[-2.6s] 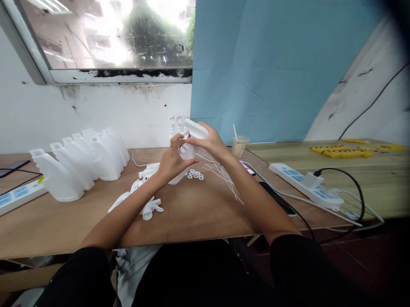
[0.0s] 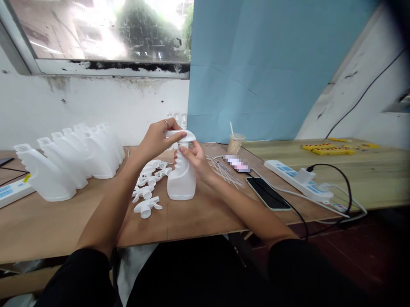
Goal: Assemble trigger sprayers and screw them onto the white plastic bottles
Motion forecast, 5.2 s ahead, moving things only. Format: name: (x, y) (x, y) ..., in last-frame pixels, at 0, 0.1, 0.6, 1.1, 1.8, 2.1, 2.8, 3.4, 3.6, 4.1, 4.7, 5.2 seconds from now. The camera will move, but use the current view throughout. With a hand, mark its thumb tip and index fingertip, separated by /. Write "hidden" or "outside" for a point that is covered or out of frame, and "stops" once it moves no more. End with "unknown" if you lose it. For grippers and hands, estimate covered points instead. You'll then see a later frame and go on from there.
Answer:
white plastic bottle: (181, 179) (181, 180) (188, 181) (190, 181) (155, 143) (158, 140) (162, 135) (163, 139) stops
white trigger sprayer: (183, 137) (182, 138) (189, 138) (193, 138) (151, 116) (153, 115) (161, 116) stops
white trigger sprayer: hidden hidden hidden hidden (167, 172) (167, 172) (167, 172) (167, 172) (167, 173) (175, 180) (184, 189) (182, 190)
small white ring gasket: hidden hidden hidden hidden hidden hidden hidden (200, 174) (197, 176) (198, 178) (185, 181) (185, 183)
left hand: (185, 134)/(180, 136) (186, 134)/(180, 136) (172, 148)/(176, 157) (187, 189)/(180, 184) (157, 145)/(152, 146) (160, 143)/(154, 143) (167, 147)/(161, 143) (169, 154)/(168, 153) (170, 176)/(172, 170) (176, 182)/(180, 178) (184, 188)/(189, 176) (184, 189)/(187, 175)
right hand: (181, 148)/(183, 140) (181, 148)/(181, 143) (177, 149)/(183, 147) (179, 151)/(185, 151) (198, 166)/(198, 164) (199, 172)/(197, 173) (199, 181)/(195, 181) (199, 179)/(195, 179) (198, 179)/(192, 175) (198, 180)/(196, 180) (188, 182)/(184, 184) (188, 188)/(185, 184)

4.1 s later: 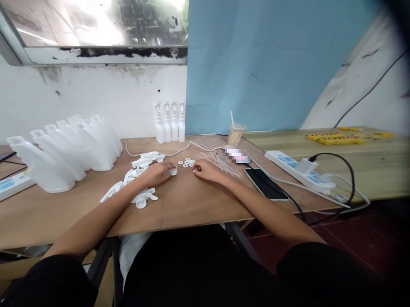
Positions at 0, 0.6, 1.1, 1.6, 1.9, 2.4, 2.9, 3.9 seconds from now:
white trigger sprayer: (171, 171) (179, 180) (177, 181) (179, 182) (178, 182) (179, 180) stops
small white ring gasket: (195, 169) (181, 172) (181, 174) hidden hidden hidden hidden hidden
thin translucent dip tube: hidden hidden hidden hidden hidden hidden (208, 156) (184, 153)
left hand: (172, 174)/(177, 169) (180, 179)/(185, 167) (179, 180)/(183, 167) (178, 183)/(177, 178) (179, 186)/(180, 181) (179, 183)/(179, 176) (179, 184)/(182, 178) (179, 185)/(181, 178)
right hand: (195, 172)/(193, 171) (184, 173)/(180, 175) (183, 179)/(181, 175) (183, 187)/(183, 179) (182, 185)/(183, 181) (190, 164)/(187, 164) (213, 158)/(212, 161) (179, 167)/(183, 169)

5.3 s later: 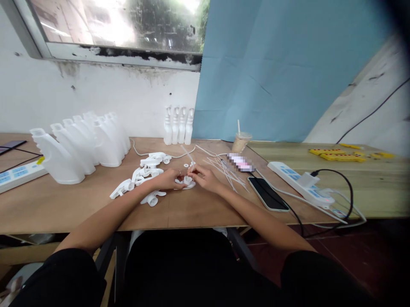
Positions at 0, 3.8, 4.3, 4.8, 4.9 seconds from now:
white plastic bottle: (60, 160) (62, 160) (126, 157) (175, 155) (176, 156)
plastic drink cup with straw: (241, 143) (244, 256) (243, 250) (241, 244) (239, 244)
left hand: (186, 188)/(186, 183) (72, 158)/(45, 151) unknown
right hand: (189, 174)/(191, 177) (243, 269)/(233, 231) unknown

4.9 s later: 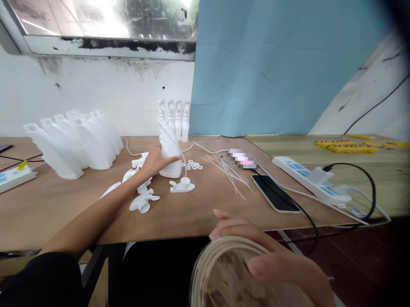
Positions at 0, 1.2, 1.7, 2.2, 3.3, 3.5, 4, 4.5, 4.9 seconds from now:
white trigger sprayer: (183, 186) (183, 186) (183, 186) (183, 186) (183, 186) (178, 186) (180, 180) outside (350, 23)
thin translucent dip tube: (180, 151) (180, 151) (180, 151) (180, 151) (180, 151) (174, 145) (182, 145) (236, 96) (245, 111)
plastic drink cup with straw: (243, 278) hidden (236, 266) (288, 160) stops
left hand: (180, 157)/(167, 147) (160, 149)/(155, 144) (158, 150)/(154, 146) (159, 152)/(157, 150) (168, 161)/(166, 148) (169, 163)/(167, 149) (169, 166)/(169, 150) stops

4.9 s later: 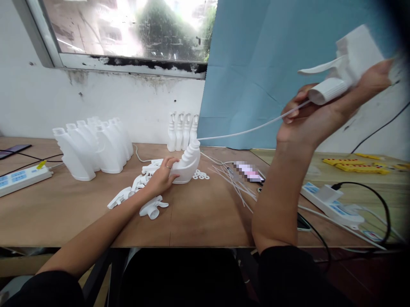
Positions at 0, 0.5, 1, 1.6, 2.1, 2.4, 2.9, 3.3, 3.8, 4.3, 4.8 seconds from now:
white trigger sprayer: (349, 64) (327, 69) (317, 63) (188, 128) (185, 129) (187, 129) (184, 127) (187, 128) stops
thin translucent dip tube: (255, 128) (253, 132) (243, 125) hidden hidden hidden hidden hidden hidden hidden hidden
left hand: (178, 175)/(180, 161) (179, 176)/(182, 163) (178, 175)/(181, 163) (180, 177)/(181, 164) (177, 144)/(174, 136) (184, 131)/(181, 126) (180, 129)/(175, 125) (185, 128)/(182, 125) stops
right hand: (392, 69)/(321, 88) (363, 68)/(315, 73) (313, 68)/(323, 65) (188, 133)/(187, 129) (188, 132)/(187, 131) (190, 131)/(185, 135) (186, 134)/(187, 136) (189, 135)/(185, 138) (185, 137)/(186, 132) (186, 137)/(191, 131) (184, 138)/(191, 127)

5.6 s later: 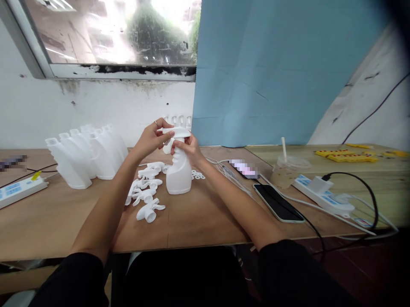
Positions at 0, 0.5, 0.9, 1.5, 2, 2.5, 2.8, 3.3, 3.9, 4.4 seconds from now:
white trigger sprayer: (178, 133) (178, 133) (178, 133) (178, 134) (199, 123) (183, 97) (140, 115) (156, 121) stops
white plastic bottle: (179, 174) (179, 174) (178, 174) (178, 176) (185, 166) (175, 139) (153, 143) (159, 143) (158, 141) (158, 140)
left hand: (175, 134)/(171, 132) (175, 134)/(171, 132) (175, 134)/(171, 132) (162, 119)/(165, 124) (175, 142)/(176, 145) (171, 145)/(167, 136) (156, 144)/(147, 138) (165, 146)/(152, 140) (163, 146)/(153, 141) (162, 146)/(155, 142)
right hand: (176, 141)/(178, 136) (179, 140)/(176, 141) (177, 141)/(175, 144) (173, 151)/(170, 146) (188, 142)/(186, 138) (200, 123)/(203, 114) (205, 153)/(206, 147) (201, 173)/(200, 169) (201, 188)/(196, 183) (201, 187)/(196, 182)

